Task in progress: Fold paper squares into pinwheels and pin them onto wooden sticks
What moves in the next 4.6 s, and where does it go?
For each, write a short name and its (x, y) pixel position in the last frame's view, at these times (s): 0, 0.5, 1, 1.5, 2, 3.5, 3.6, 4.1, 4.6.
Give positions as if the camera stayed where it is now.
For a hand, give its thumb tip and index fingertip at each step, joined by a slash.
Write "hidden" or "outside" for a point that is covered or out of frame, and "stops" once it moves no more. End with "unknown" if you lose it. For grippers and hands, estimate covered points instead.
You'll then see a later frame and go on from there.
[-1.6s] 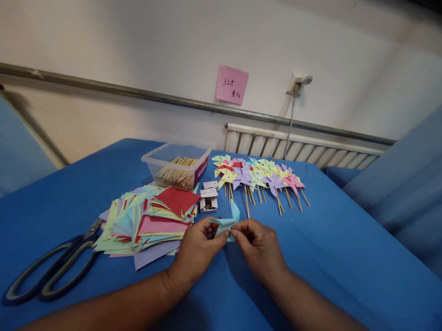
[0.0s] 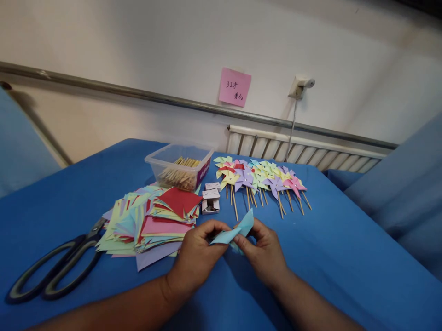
light blue paper pinwheel: (235, 234) (235, 235) (236, 234) (235, 232) (234, 230) (224, 225) (224, 227) (224, 231) (237, 240)
left hand: (228, 239)/(231, 235) (231, 240)/(231, 235) (227, 243)/(232, 235) (233, 235)/(228, 237) (232, 233)/(226, 233) (227, 225)/(225, 225) (228, 227)/(226, 227) (230, 230)/(227, 232) (232, 241)/(226, 242)
right hand: (235, 236)/(234, 234) (236, 237)/(234, 235) (237, 235)/(237, 236) (235, 232)/(236, 232) (233, 233)/(231, 231) (243, 243)/(228, 232) (243, 242)/(227, 233) (243, 243)/(226, 234) (249, 210)/(243, 201)

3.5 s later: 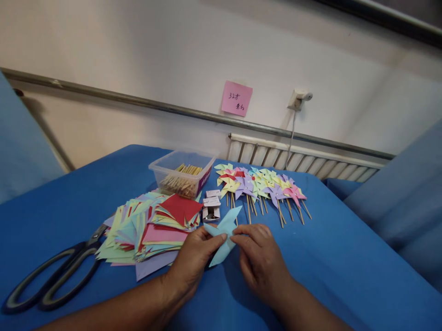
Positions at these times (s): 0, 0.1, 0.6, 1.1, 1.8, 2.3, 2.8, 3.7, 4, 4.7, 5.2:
light blue paper pinwheel: (226, 234) (226, 235) (226, 240) (238, 249) (237, 258) (235, 264) (236, 250) (227, 234) stops
wooden stick: hidden hidden hidden hidden hidden hidden (216, 202) (232, 253) (238, 247) (232, 254) (237, 252)
left hand: (229, 233)/(226, 234) (230, 236)/(228, 236) (231, 239)/(229, 241) (233, 250)/(228, 251) unknown
right hand: (245, 253)/(230, 241) (245, 252)/(229, 242) (245, 252)/(229, 243) (251, 219)/(246, 210) unknown

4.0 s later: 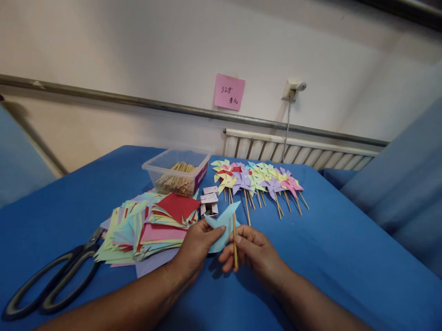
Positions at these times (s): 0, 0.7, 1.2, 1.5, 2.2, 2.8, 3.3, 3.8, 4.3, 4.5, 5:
wooden stick: (235, 242) (230, 249) (235, 247) (235, 248) (235, 249) (236, 249) (249, 238) (239, 239) (232, 254) stops
right hand: (234, 234)/(231, 242) (227, 239)/(226, 247) (230, 237)/(231, 241) (231, 235)/(231, 243) (230, 233)/(231, 244) (231, 234)/(232, 244) (248, 223)/(246, 234) (240, 226)/(240, 237) (226, 243)/(233, 245) stops

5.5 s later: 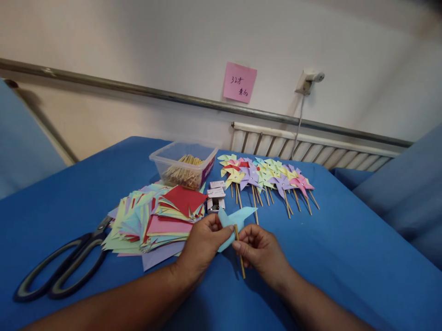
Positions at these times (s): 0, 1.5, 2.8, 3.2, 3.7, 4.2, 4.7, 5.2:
wooden stick: (240, 252) (240, 253) (242, 255) (242, 256) (242, 255) (243, 259) (243, 253) (245, 244)
left hand: (237, 226)/(229, 229) (237, 228)/(229, 231) (239, 230)/(233, 228) (239, 231)/(232, 230) (239, 229)/(232, 228) (240, 230)/(234, 225) (240, 225)/(232, 225) (226, 210)/(232, 218)
right hand: (233, 244)/(242, 244) (231, 244)/(242, 246) (233, 246)/(248, 250) (233, 251)/(247, 253) (234, 251)/(246, 252) (233, 250)/(245, 253) (234, 242)/(246, 250) (238, 230)/(245, 242)

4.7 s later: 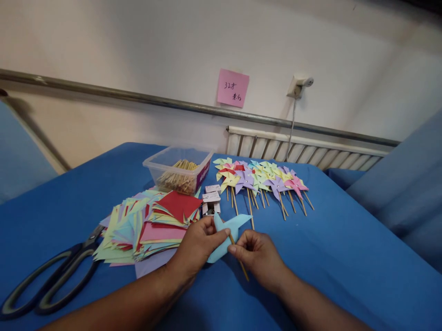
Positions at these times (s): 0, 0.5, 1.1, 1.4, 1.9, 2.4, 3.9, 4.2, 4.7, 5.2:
light blue paper pinwheel: (227, 232) (233, 226) (234, 231) (233, 229) (229, 232) (220, 220) (265, 181) (263, 183) stops
wooden stick: (238, 257) (240, 249) (234, 254) (235, 255) (233, 259) (225, 244) (266, 196) (265, 198) stops
left hand: (234, 229)/(227, 230) (220, 215)/(227, 222) (229, 223)/(225, 220) (228, 220)/(226, 214) (233, 228)/(232, 230) (221, 216)/(222, 219) (225, 221)/(223, 217) (228, 226)/(225, 223) (231, 230)/(228, 227) (235, 237)/(232, 234)
right hand: (229, 248)/(242, 254) (233, 235)/(240, 247) (230, 240)/(231, 252) (230, 240)/(235, 258) (228, 245)/(231, 258) (221, 253)/(228, 251) (264, 199)/(265, 205) (266, 199)/(265, 205) (264, 202)/(266, 204) (267, 204)/(268, 205)

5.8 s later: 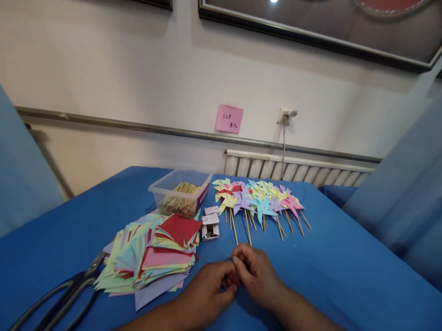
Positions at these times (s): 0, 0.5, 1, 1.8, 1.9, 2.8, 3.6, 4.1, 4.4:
red paper square: (180, 228) (180, 228) (189, 228) (229, 249) (233, 261) (238, 249) (228, 269) (216, 250) (218, 252)
left hand: (233, 289)/(239, 293) (234, 294)/(242, 294) (196, 238)/(195, 229) (214, 264)/(223, 264) (216, 272)/(227, 279) (215, 236)/(223, 238) (232, 257)/(235, 249) (216, 239)/(219, 232) (220, 244)/(224, 239)
right hand: (236, 262)/(233, 266) (237, 264)/(234, 269) (237, 269)/(233, 270) (261, 233)/(232, 251) (262, 232)/(234, 242) (249, 242)/(243, 237) (240, 254)/(233, 256) (238, 274)/(230, 251) (231, 275)/(224, 275)

